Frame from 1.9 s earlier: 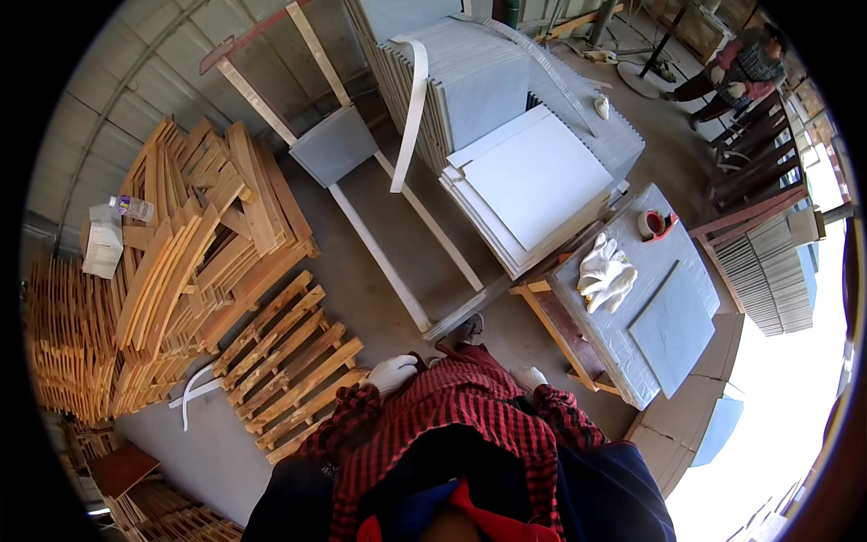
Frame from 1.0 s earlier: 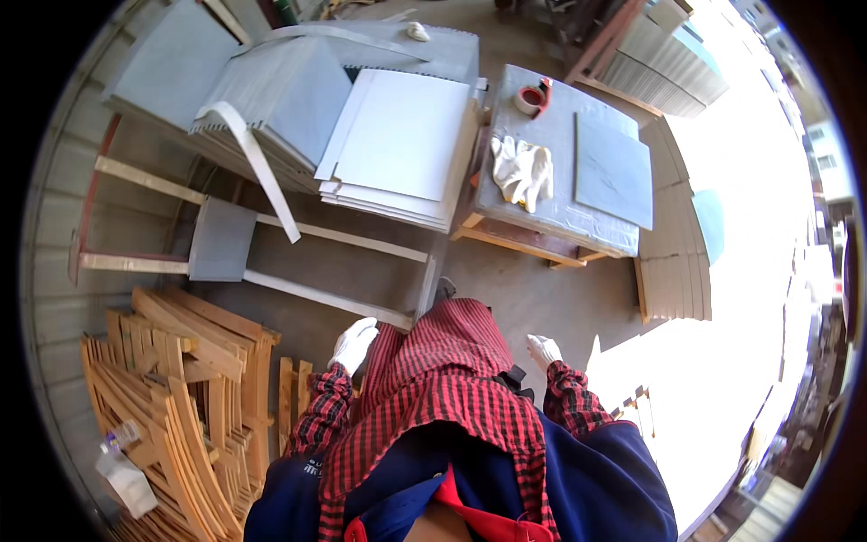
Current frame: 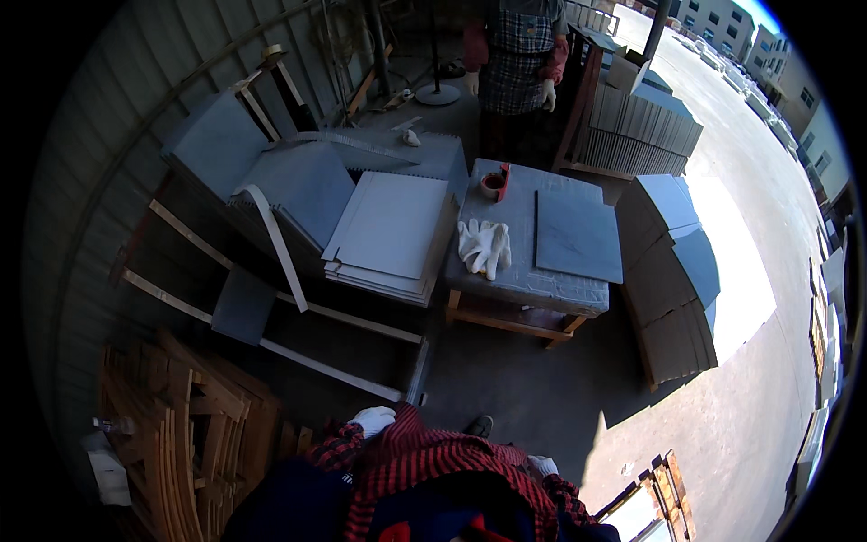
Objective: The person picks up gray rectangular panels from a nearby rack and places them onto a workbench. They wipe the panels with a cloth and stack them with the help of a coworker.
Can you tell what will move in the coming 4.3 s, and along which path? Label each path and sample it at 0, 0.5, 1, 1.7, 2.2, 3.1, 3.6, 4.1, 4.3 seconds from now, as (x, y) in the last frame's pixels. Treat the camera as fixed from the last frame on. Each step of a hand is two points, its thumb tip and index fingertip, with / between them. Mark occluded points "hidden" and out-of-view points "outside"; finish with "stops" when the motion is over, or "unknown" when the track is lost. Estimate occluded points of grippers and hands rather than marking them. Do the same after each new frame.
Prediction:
left hand: (391, 418)/(393, 414) (382, 463)/(380, 458) (394, 424)/(394, 422) (429, 414)/(423, 404) (432, 422)/(429, 418) (440, 479)/(439, 476) (425, 477)/(427, 475) (415, 471)/(419, 471) (409, 466)/(411, 466)
right hand: (524, 460)/(527, 461) (496, 374)/(497, 373) (533, 427)/(533, 426) (516, 452)/(514, 452) (535, 465)/(533, 462) (501, 400)/(504, 402) (527, 411)/(530, 416) (488, 406)/(494, 408) (496, 404)/(502, 407)

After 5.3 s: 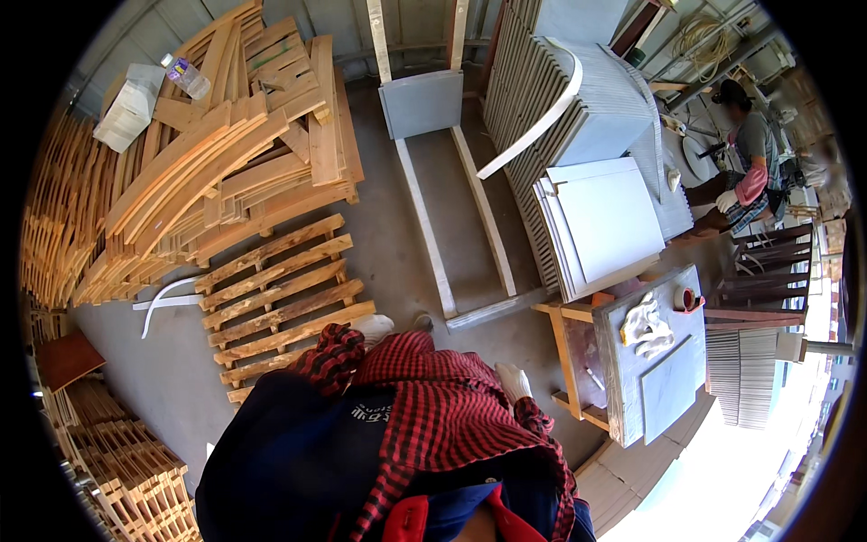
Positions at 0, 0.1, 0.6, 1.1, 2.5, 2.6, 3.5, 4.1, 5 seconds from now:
gray rectangular panel: (421, 104) (421, 104) (421, 104) (421, 104) (421, 104) (421, 104) (426, 106) (427, 105) (428, 129)
left hand: (386, 335)/(384, 331) (386, 336)/(386, 333) (407, 312)/(409, 312) (411, 298)/(411, 302) (394, 150)/(392, 139) (397, 142)/(394, 131) (414, 111)/(413, 91) (411, 108)/(412, 90) (412, 129)/(407, 131)
right hand: (498, 372)/(498, 371) (496, 372)/(496, 369) (510, 360)/(511, 361) (539, 345)/(538, 339) (566, 91)/(595, 83) (567, 90)/(595, 82) (568, 90)/(595, 82) (568, 90)/(593, 80) (562, 84)/(587, 73)

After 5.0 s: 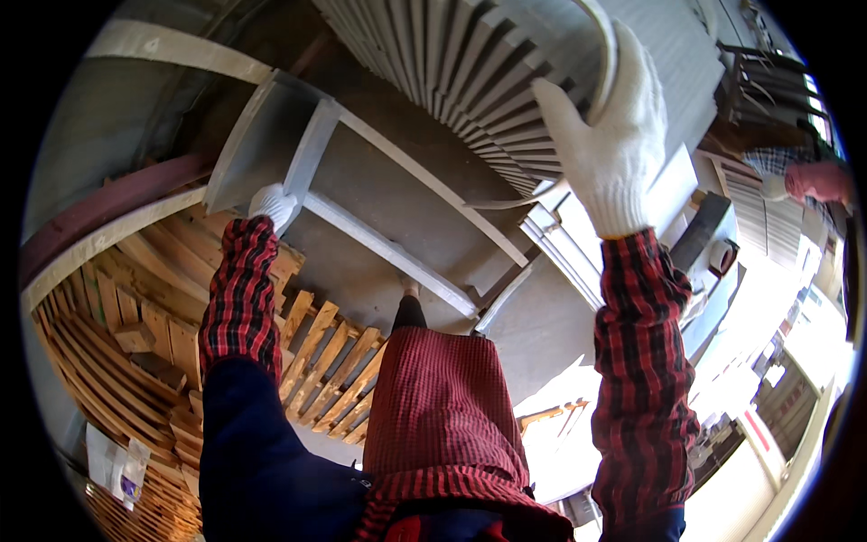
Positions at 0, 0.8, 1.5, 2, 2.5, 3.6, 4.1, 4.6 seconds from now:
gray rectangular panel: (306, 156) (380, 360) (595, 373) (600, 327) (558, 297) (538, 271) (551, 277) (562, 282)
white work gloves bunched as a rag: (689, 319) (689, 319) (689, 303) (686, 301) (658, 318) (592, 334) (565, 344) (569, 300)
left hand: (291, 197)/(286, 196) (377, 392)/(372, 382) (578, 410)/(572, 395) (589, 357)/(581, 346) (513, 330)/(520, 307) (489, 305)/(487, 298) (499, 320)/(485, 300) (493, 330)/(492, 309)
right hand: (547, 87)/(617, 30) (667, 293)/(696, 282) (664, 295)/(671, 288) (667, 292)/(670, 284) (619, 319)/(627, 313) (574, 341)/(572, 324) (580, 331)/(555, 323) (541, 309)/(536, 297)

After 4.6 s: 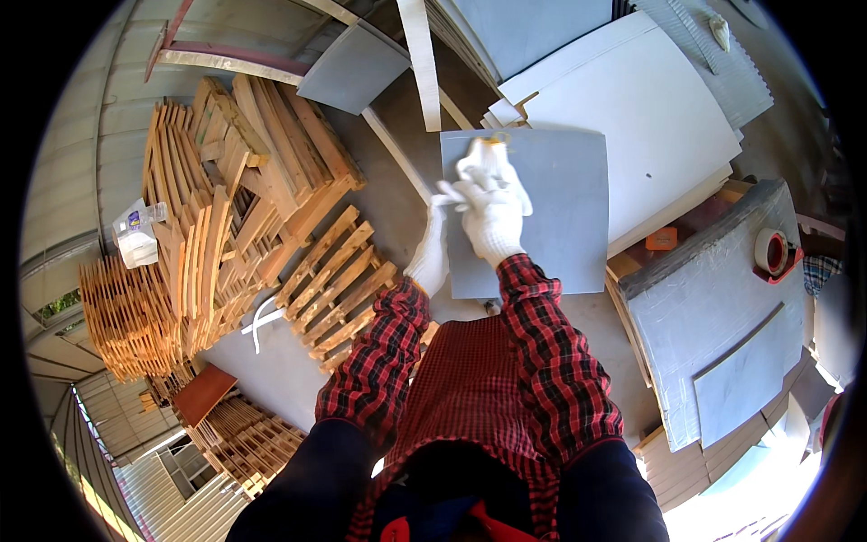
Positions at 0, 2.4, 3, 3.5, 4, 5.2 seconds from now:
gray rectangular panel: (535, 213) (537, 217) (529, 220) (533, 217) (532, 214) (513, 241)
white work gloves bunched as a rag: (486, 169) (488, 227) (592, 246) (476, 271) (540, 293) (649, 134)
left hand: (426, 210)/(453, 218) (445, 221)/(473, 233) (474, 231)/(480, 236) (453, 211)/(468, 229) (470, 216)/(471, 225) (438, 230)/(452, 242)
right hand: (477, 200)/(474, 185) (489, 255)/(483, 237) (595, 243)/(598, 227) (463, 294)/(467, 280) (540, 298)/(536, 282) (599, 259)/(589, 260)

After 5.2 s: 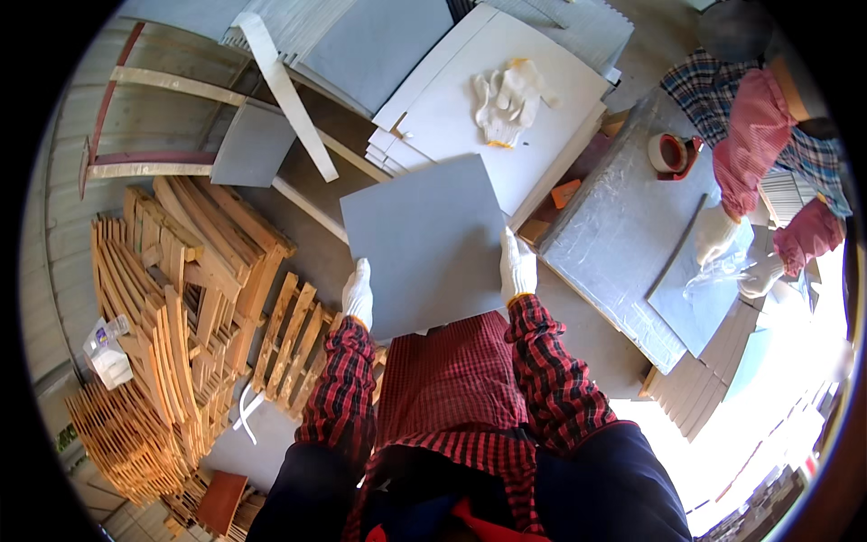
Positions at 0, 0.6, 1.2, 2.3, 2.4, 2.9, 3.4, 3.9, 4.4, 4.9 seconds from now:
gray rectangular panel: (428, 247) (439, 324) (562, 291) (612, 326) (622, 338) (632, 341) (628, 327) (621, 364) (598, 379) (573, 376)
left hand: (361, 261)/(378, 268) (332, 320)/(357, 307) (437, 240)/(437, 215) (542, 267)/(563, 263) (561, 266)/(567, 261) (554, 245)/(561, 233) (545, 234)/(554, 212) (537, 293)/(552, 284) (504, 333)/(521, 326) (478, 322)/(487, 330)
right hand: (508, 232)/(504, 238) (551, 357)/(533, 344) (652, 328)/(643, 310) (672, 328)/(652, 316) (686, 350)/(665, 331) (697, 379)/(679, 363) (700, 364)/(685, 340) (687, 408)/(671, 373) (616, 397)/(597, 368) (574, 412)/(570, 399)

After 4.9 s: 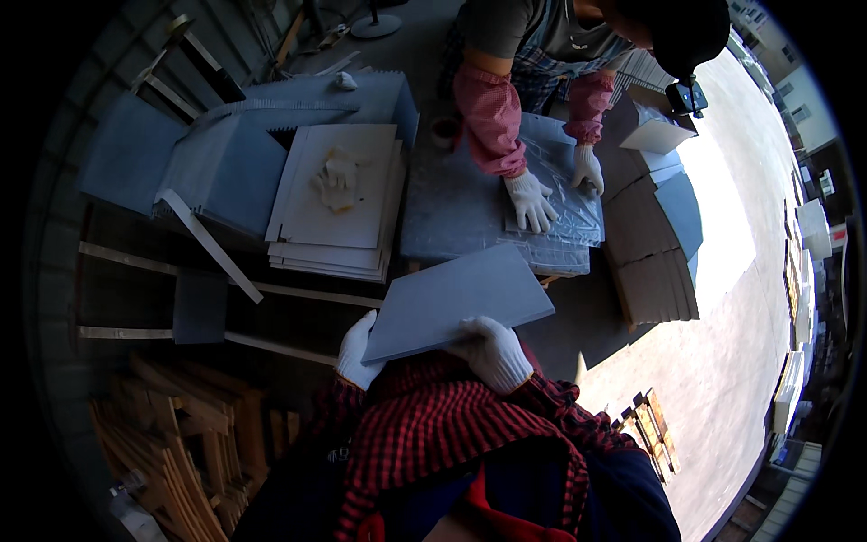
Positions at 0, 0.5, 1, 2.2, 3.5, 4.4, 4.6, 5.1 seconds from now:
gray rectangular panel: (458, 302) (487, 294) (583, 275) (599, 225) (585, 204) (561, 179) (556, 185) (559, 186)
left hand: (370, 311)/(379, 313) (406, 322)/(407, 296) (513, 296)/(511, 271) (549, 234)/(550, 219) (531, 217)/(532, 208) (521, 185)/(522, 181) (512, 194)/(499, 181) (516, 215)/(489, 213)
right hand: (470, 320)/(461, 314) (516, 335)/(509, 327) (608, 318)/(595, 310) (630, 267)/(616, 263) (615, 245)/(602, 237) (587, 224)/(584, 222) (574, 234)/(568, 234) (576, 238)/(566, 243)

